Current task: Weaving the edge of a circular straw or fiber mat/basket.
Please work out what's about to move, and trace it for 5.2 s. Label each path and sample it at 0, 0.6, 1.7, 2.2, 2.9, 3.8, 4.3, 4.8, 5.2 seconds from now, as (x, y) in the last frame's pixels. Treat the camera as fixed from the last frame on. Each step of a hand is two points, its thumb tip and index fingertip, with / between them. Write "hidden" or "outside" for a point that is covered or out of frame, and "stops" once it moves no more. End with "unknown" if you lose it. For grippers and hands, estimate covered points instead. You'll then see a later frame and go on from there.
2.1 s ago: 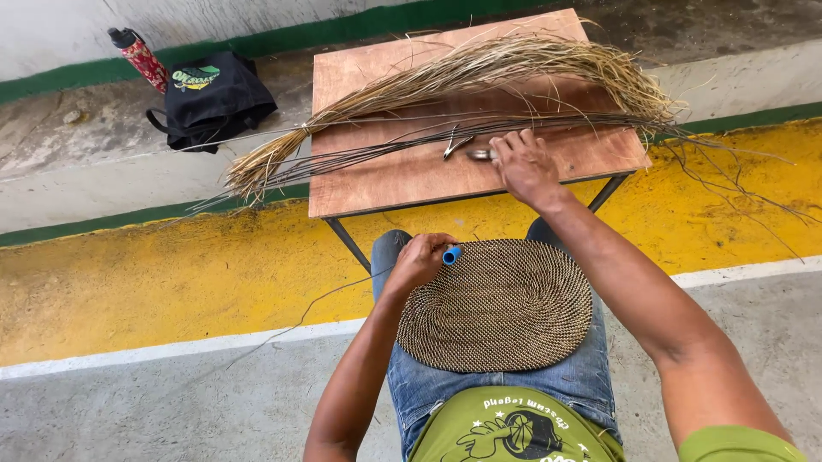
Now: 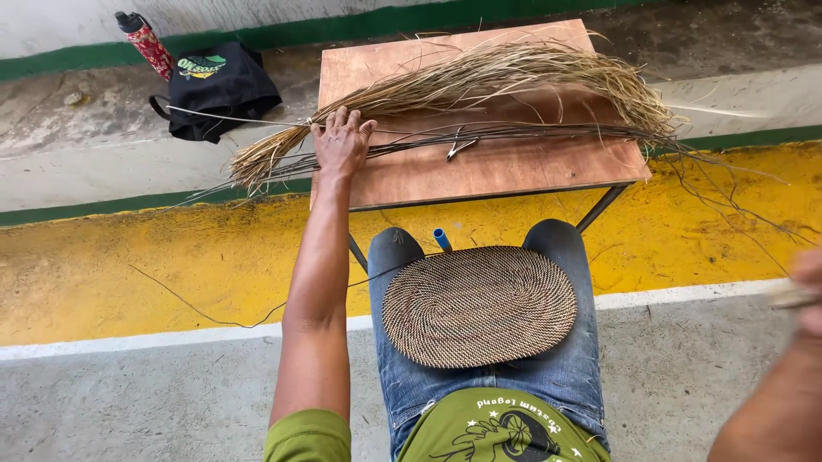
knife with taped wooden handle: (794, 296) (551, 298) hidden (538, 257) (543, 278) (544, 268) (543, 278) (543, 281) (549, 276)
single pale straw strand: (706, 110) (491, 216) (450, 226) (520, 265) (522, 278) (511, 278) (508, 297) (518, 291) (522, 292)
left hand: (374, 125)/(357, 110) (504, 235)/(508, 233) (441, 161)/(448, 152) (508, 269)/(518, 280) (507, 281)/(514, 301) (498, 279)/(505, 297) (509, 285)/(517, 301) (511, 290)/(516, 301) (512, 294)/(519, 303)
right hand: (777, 245)/(775, 244) (526, 305)/(522, 301) (628, 378)/(615, 369) (549, 255)/(527, 244) (541, 279)/(536, 263) (562, 267)/(549, 244) (539, 281)/(531, 271) (541, 283)/(536, 269) (551, 278)/(547, 266)

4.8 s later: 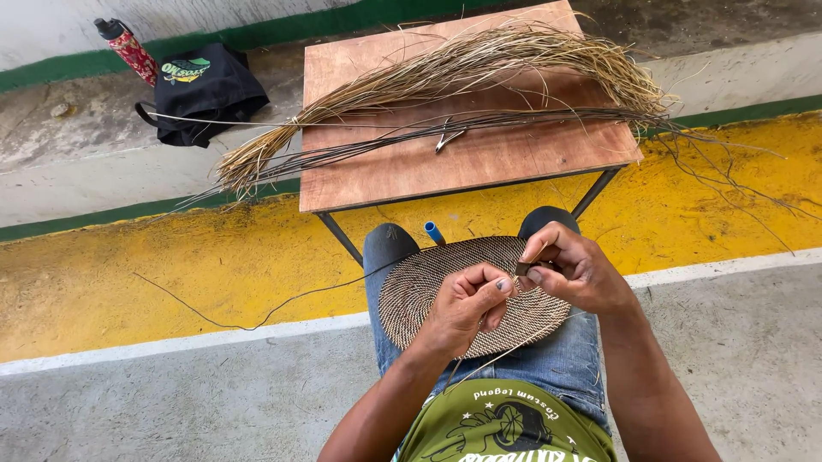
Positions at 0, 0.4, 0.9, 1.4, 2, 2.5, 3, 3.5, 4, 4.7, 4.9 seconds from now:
knife with taped wooden handle: (536, 269) (541, 264) (611, 235) (508, 276) (515, 270) (530, 209) (543, 158) (490, 142) (510, 145) stops
single pale straw strand: (511, 281) (515, 282) (503, 272) (501, 276) (494, 279) (461, 271) (452, 287) (450, 274) (455, 281) (512, 240) (753, 129)
left hand: (503, 281)/(510, 291) (504, 284)/(512, 293) (495, 280)/(500, 289) (498, 281)/(498, 284) (488, 284)/(488, 296) (459, 281)/(460, 294) (443, 298)/(446, 310) (444, 287)/(448, 298) (451, 287)/(448, 298) (430, 245)/(427, 244) (439, 247)/(436, 246)
right hand: (534, 272)/(529, 257) (544, 266)/(540, 254) (616, 227)/(610, 210) (518, 272)/(508, 268) (516, 268)/(504, 259) (515, 238)/(497, 226) (531, 167)/(532, 164) (482, 152)/(473, 135) (487, 189)/(487, 183) (580, 247)/(576, 241) (669, 228)/(664, 232)

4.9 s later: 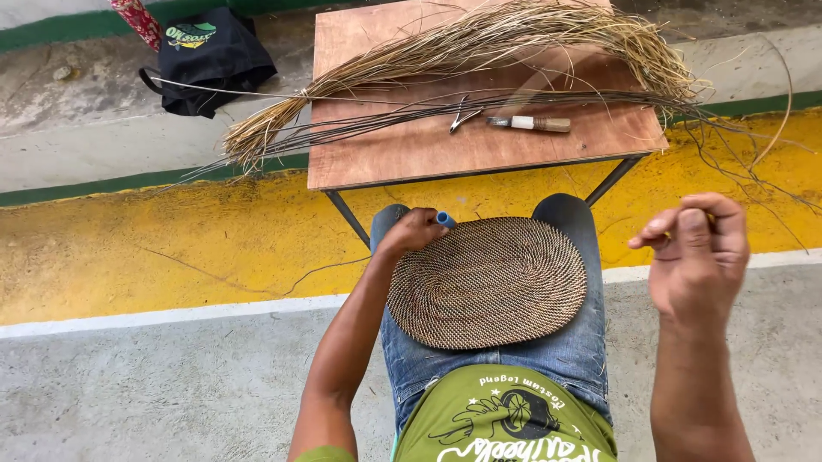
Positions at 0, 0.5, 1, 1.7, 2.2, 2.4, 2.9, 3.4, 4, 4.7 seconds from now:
oval woven mat: (487, 282) (499, 245) (497, 266) (480, 257) (481, 257) (481, 256) (479, 252) (474, 250) (474, 250) (474, 259)
blue-handled awl: (444, 221) (481, 287) (488, 333) (538, 276) (527, 272) (527, 276) (527, 278) (596, 311) (751, 385) hidden
single pale straw strand: (783, 115) (553, 157) (540, 148) (541, 132) (526, 131) (522, 130) (542, 125) (504, 131) (543, 282) (495, 304)
left hand: (446, 229)/(443, 228) (464, 225)/(465, 221) (468, 277)/(470, 262) (474, 255)/(471, 248) (477, 262)/(474, 252) (479, 262)/(474, 252) (470, 250)/(475, 236) (467, 242)/(477, 227) (469, 238)/(470, 227) (473, 260)/(476, 243)
right hand: (685, 216)/(680, 220) (531, 276)/(526, 275) (479, 298)/(475, 298) (506, 238)/(507, 232) (494, 232)/(495, 227) (492, 236)/(493, 232) (490, 237)/(485, 234) (488, 243)/(490, 233) (629, 297)/(625, 300) (512, 231)/(509, 222)

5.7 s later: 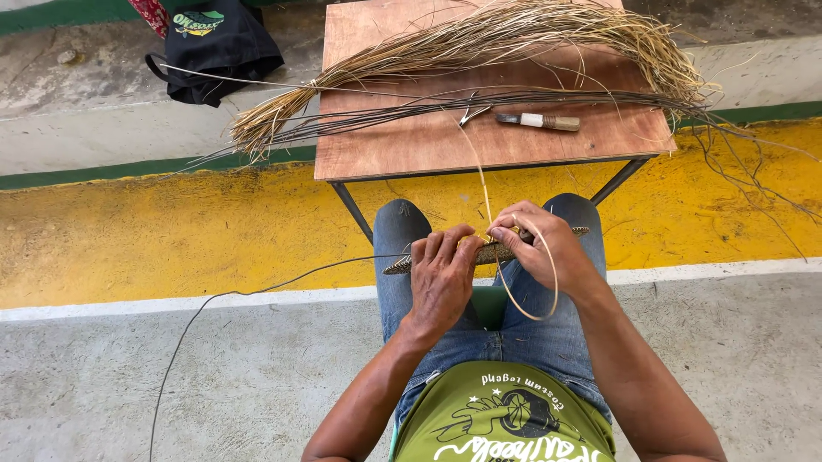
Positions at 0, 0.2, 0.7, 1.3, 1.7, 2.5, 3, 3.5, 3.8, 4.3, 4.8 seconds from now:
single pale straw strand: (533, 317) (534, 304) (543, 307) (534, 234) (517, 234) (521, 350) (505, 297) (527, 317) (532, 318) (527, 310) (511, 289)
left hand: (478, 253)/(479, 240) (479, 251)/(479, 241) (479, 242)/(476, 235) (484, 228)/(479, 223) (478, 235)/(473, 230) (479, 258)/(477, 250) (493, 244)/(478, 224) (502, 236)/(498, 232) stops
right hand: (495, 232)/(493, 225) (492, 233)/(493, 230) (490, 237)/(489, 233) (493, 281)/(492, 273) (497, 300)/(487, 289) (500, 201)/(515, 215) (523, 184)/(524, 204) (513, 193)/(514, 210) (503, 200)/(511, 219) stops

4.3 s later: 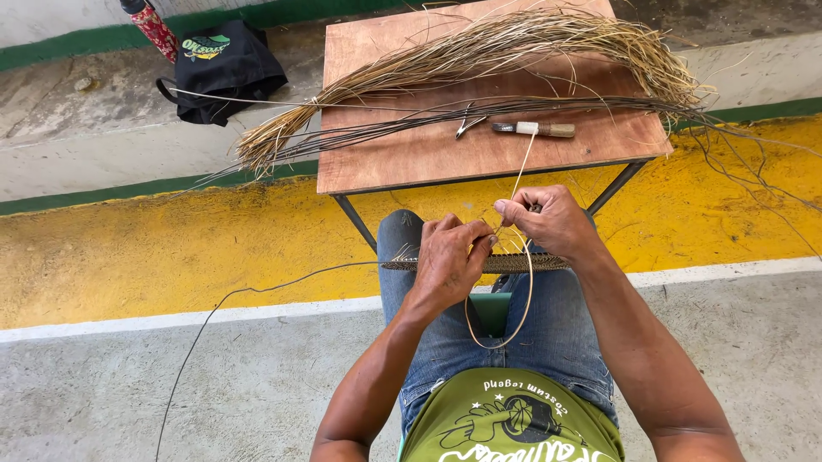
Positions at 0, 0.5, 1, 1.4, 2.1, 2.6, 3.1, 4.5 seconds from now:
oval woven mat: (487, 263) (486, 264) (486, 268) (490, 298) (484, 292) stops
knife with taped wooden handle: (533, 128) (533, 128) (533, 128) (533, 128) (522, 131) (537, 171) (525, 285) (528, 286)
single pale straw strand: (524, 314) (508, 294) (516, 294) (492, 312) (487, 309) (487, 295) (492, 322) (491, 324)
left hand: (494, 241)/(492, 239) (491, 242)/(490, 241) (491, 249)/(490, 248) (494, 287)/(507, 277) (483, 282)/(491, 283) (485, 281)/(488, 288) (495, 289)/(500, 297) (496, 292)/(501, 302)
right hand: (498, 206)/(508, 224) (494, 205)/(505, 224) (507, 202)/(508, 216) (522, 191)/(519, 204) (522, 135)/(520, 128) (536, 188)/(532, 166) (518, 294)/(505, 282) (517, 296)/(505, 276)

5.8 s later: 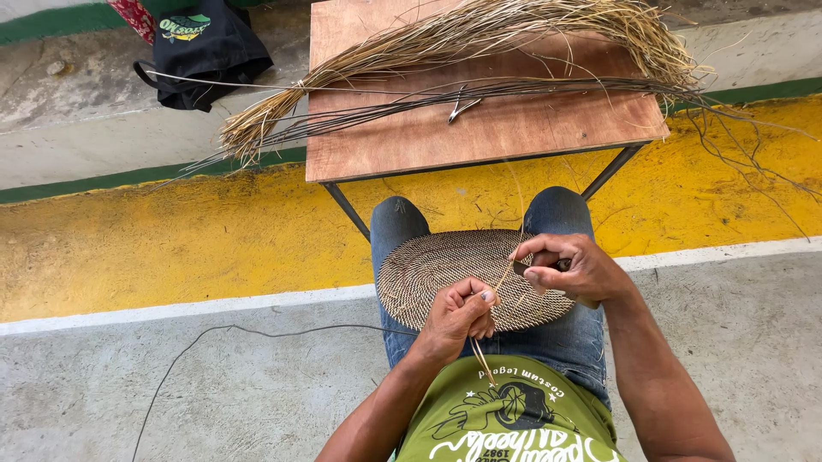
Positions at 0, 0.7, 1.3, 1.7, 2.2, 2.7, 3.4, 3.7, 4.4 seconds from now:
oval woven mat: (479, 281) (479, 281) (479, 281) (479, 281) (479, 281) (479, 281) (479, 281) (479, 281) (468, 257)
knife with taped wooden handle: (539, 267) (546, 275) (520, 271) (519, 273) (521, 272) (535, 292) (506, 131) (494, 118) (528, 121)
single pale straw strand: (492, 295) (491, 293) (484, 276) (484, 276) (483, 269) (493, 253) (472, 269) (472, 266) (455, 261)
left hand: (490, 292)/(496, 302) (507, 249)/(510, 250) (487, 233)/(489, 241) (484, 235)/(488, 245) (482, 237)/(486, 248) (487, 243)/(489, 251) (469, 244)/(470, 256) (470, 247)/(472, 261) (459, 221)/(464, 229)
right hand: (526, 278)/(513, 259) (522, 282)/(507, 267) (498, 280)/(495, 262) (496, 280)/(495, 259) (500, 273)/(493, 253) (518, 257)/(506, 245) (495, 137)/(501, 132) (482, 130)/(486, 117) (522, 312)/(512, 283)

